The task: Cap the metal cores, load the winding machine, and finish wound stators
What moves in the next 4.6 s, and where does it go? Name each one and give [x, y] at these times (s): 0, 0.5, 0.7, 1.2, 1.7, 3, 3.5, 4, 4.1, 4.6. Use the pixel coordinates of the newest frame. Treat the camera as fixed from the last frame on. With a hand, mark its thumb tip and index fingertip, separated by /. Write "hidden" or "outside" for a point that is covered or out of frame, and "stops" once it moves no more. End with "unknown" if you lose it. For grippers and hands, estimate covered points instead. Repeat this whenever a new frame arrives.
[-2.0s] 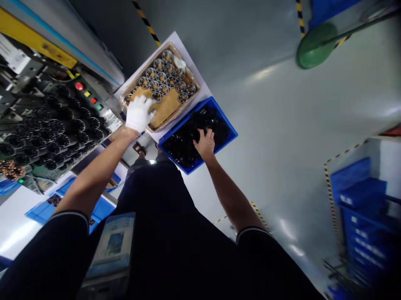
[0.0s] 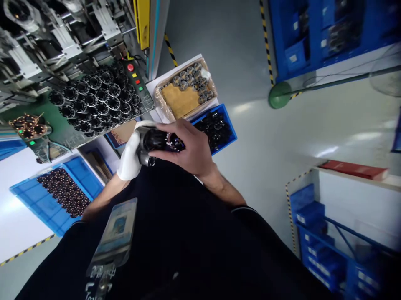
pair of metal stator cores: [145, 148] [126, 151] [124, 152] [117, 143] [110, 142] [167, 150] [178, 147] [172, 147] [173, 148] [146, 155]
black plastic end cap: [155, 140] [124, 141] [125, 141] [121, 132] [114, 127] hidden hidden hidden hidden hidden
black plastic end cap: [175, 143] [151, 147] [153, 148] [161, 137] [128, 152] hidden hidden hidden hidden hidden
black plastic end cap: hidden hidden hidden hidden hidden hidden hidden [214, 128] [212, 131] [157, 147]
left hand: [135, 129]/[155, 125] [107, 133]/[131, 123] [107, 134]/[130, 125] [114, 125]/[122, 120] [74, 117]/[111, 121] [176, 132]/[176, 151] [171, 124]/[181, 139] [159, 124]/[174, 137] [159, 124]/[174, 135] [130, 140]/[152, 137]
right hand: [151, 152]/[155, 131] [127, 156]/[115, 132] [131, 156]/[116, 135] [167, 134]/[154, 134] [133, 164]/[129, 151] [182, 148]/[178, 143] [209, 123]/[203, 114] [213, 128]/[211, 122] [210, 128]/[208, 125] [154, 162]/[158, 147]

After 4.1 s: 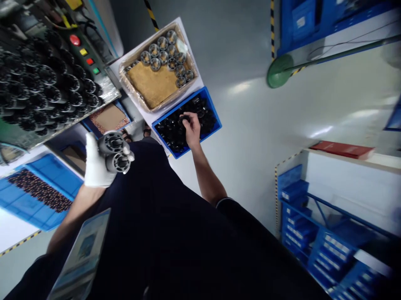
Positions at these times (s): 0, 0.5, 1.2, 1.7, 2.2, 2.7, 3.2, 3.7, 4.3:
pair of metal stator cores: [116, 152] [67, 168] [28, 180] [14, 170] outside [3, 184] [23, 169] [36, 159] [38, 112]
black plastic end cap: [185, 121] [61, 163] outside [5, 159] outside outside hidden hidden hidden
black plastic end cap: hidden [86, 178] [20, 197] [46, 177] [23, 190] [27, 191] hidden hidden hidden
left hand: [85, 125]/[120, 135] [29, 155]/[76, 144] outside/[34, 151] outside/[11, 146] outside outside unknown
right hand: [183, 118]/[182, 114] [63, 181]/[60, 163] [10, 195]/outside [46, 185]/[38, 170] [28, 181]/[17, 182] [39, 202]/[17, 186] unknown

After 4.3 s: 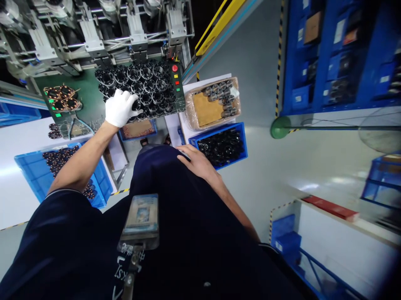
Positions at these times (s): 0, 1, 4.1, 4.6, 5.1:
pair of metal stator cores: hidden hidden [199, 136] [189, 137] [192, 137]
black plastic end cap: hidden hidden [223, 136] [213, 138] [218, 147]
black plastic end cap: hidden hidden [235, 158] [227, 159] [231, 166]
left hand: [144, 110]/[137, 102] [168, 141]/[166, 136] [199, 132]/[207, 113] [190, 142]/[193, 122] unknown
right hand: [177, 156]/[173, 149] [212, 151]/[217, 142] [212, 152]/[226, 122] [206, 160]/[210, 132] [205, 162]/[208, 152]

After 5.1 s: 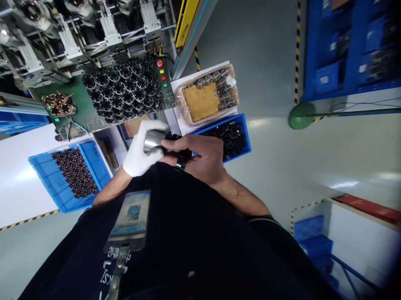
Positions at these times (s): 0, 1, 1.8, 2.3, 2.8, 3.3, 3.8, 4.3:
pair of metal stator cores: [146, 133] [149, 133] [149, 131] [165, 132] [183, 136] [195, 139] [205, 142] [175, 144]
black plastic end cap: [169, 142] [160, 120] [159, 120] hidden hidden hidden hidden hidden
black plastic end cap: [182, 160] [166, 148] [162, 146] hidden hidden hidden hidden hidden
black plastic end cap: hidden hidden hidden hidden hidden hidden [224, 146] [192, 139]
black plastic end cap: hidden [195, 158] [180, 164] [190, 162] [200, 152] [201, 153] [203, 154] [207, 157]
right hand: [158, 157]/[158, 147] [177, 146]/[169, 141] [159, 158]/[159, 142] [165, 156]/[171, 130] [197, 146]/[192, 136] [218, 143]/[214, 139] [214, 145]/[219, 143] [185, 153]/[192, 131]

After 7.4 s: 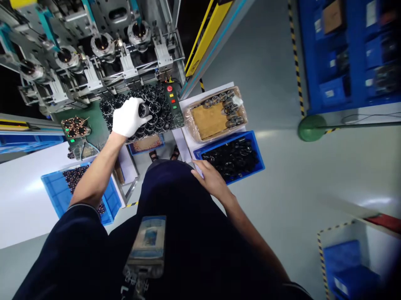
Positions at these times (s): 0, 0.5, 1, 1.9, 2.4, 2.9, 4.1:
pair of metal stator cores: [143, 110] [146, 101] hidden hidden hidden hidden hidden
pair of metal stator cores: hidden hidden hidden [218, 98] [217, 106] [205, 163] [175, 171]
black plastic end caps: hidden hidden hidden hidden hidden [237, 160] [194, 178]
left hand: [150, 117]/[143, 104] [157, 108]/[147, 95] [165, 105]/[151, 85] [219, 99]/[217, 98] [226, 109]/[215, 105] [210, 150]/[212, 153] [176, 174]/[183, 151]
right hand: [193, 170]/[189, 161] [197, 170]/[193, 165] [204, 164]/[202, 160] [213, 160]/[216, 152] [215, 161]/[216, 155] [233, 151]/[228, 152] [183, 184]/[190, 166]

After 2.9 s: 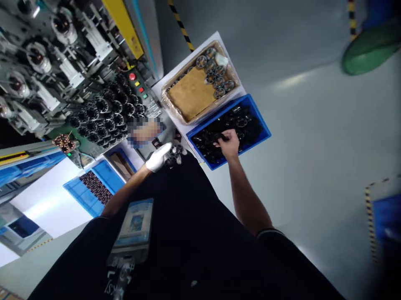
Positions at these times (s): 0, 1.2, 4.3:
pair of metal stator cores: [175, 155] [112, 185] hidden
black plastic end caps: [223, 138] [115, 195] hidden
left hand: [172, 143]/[186, 141] [107, 191]/[119, 164] unknown
right hand: [216, 130]/[215, 130] [115, 198]/[101, 188] [240, 150]/[249, 155]

